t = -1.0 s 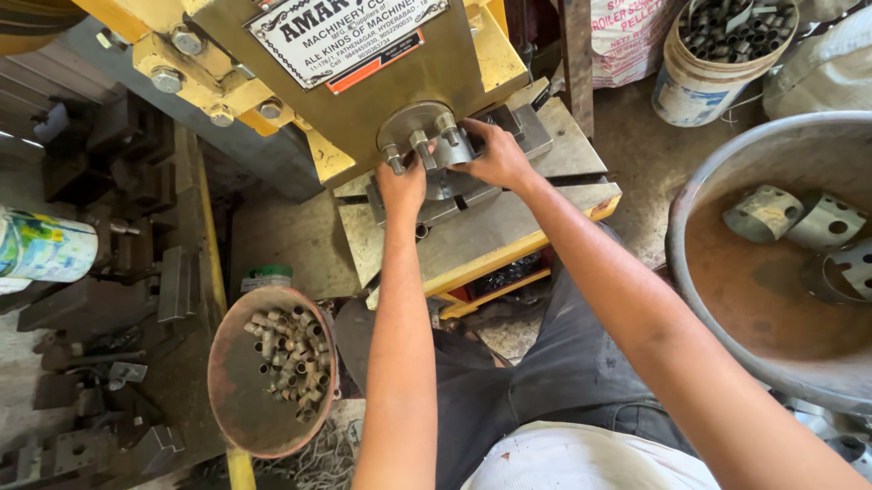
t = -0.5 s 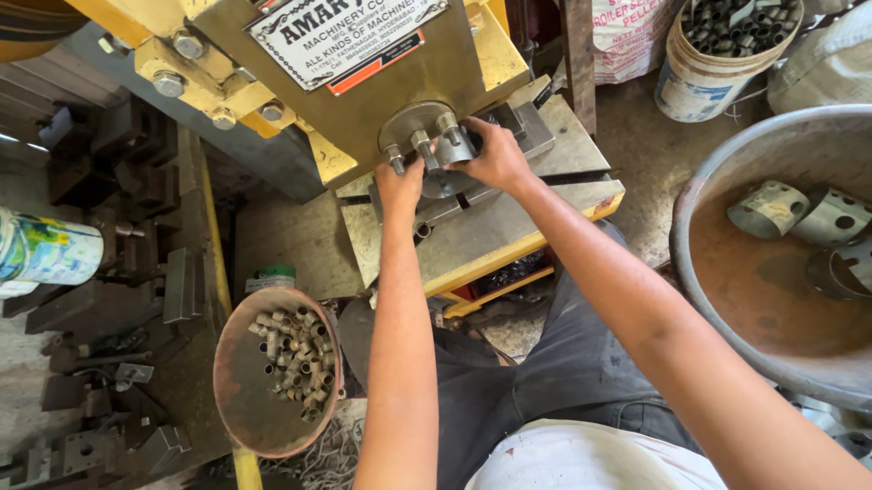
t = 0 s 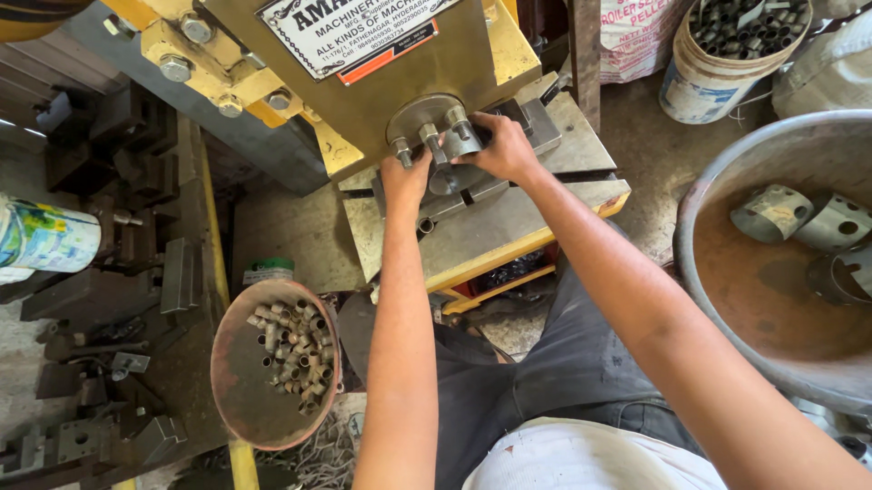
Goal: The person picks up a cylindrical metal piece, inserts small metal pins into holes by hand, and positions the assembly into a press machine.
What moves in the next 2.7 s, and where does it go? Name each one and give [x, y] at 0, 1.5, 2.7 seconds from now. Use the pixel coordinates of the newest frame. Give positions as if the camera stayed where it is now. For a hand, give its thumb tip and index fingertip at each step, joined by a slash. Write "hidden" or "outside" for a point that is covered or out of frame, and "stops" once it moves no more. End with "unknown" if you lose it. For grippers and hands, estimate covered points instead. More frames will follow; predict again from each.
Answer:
perforated metal cylinder: [462, 140] [465, 141] [461, 244]
small hollow metal pin: hidden [417, 173] [425, 238]
left hand: [435, 142]/[426, 141] [436, 183]/[412, 152] [330, 349]/[306, 344]
right hand: [455, 162]/[472, 115] [457, 158]/[471, 126] [471, 260]/[472, 231]

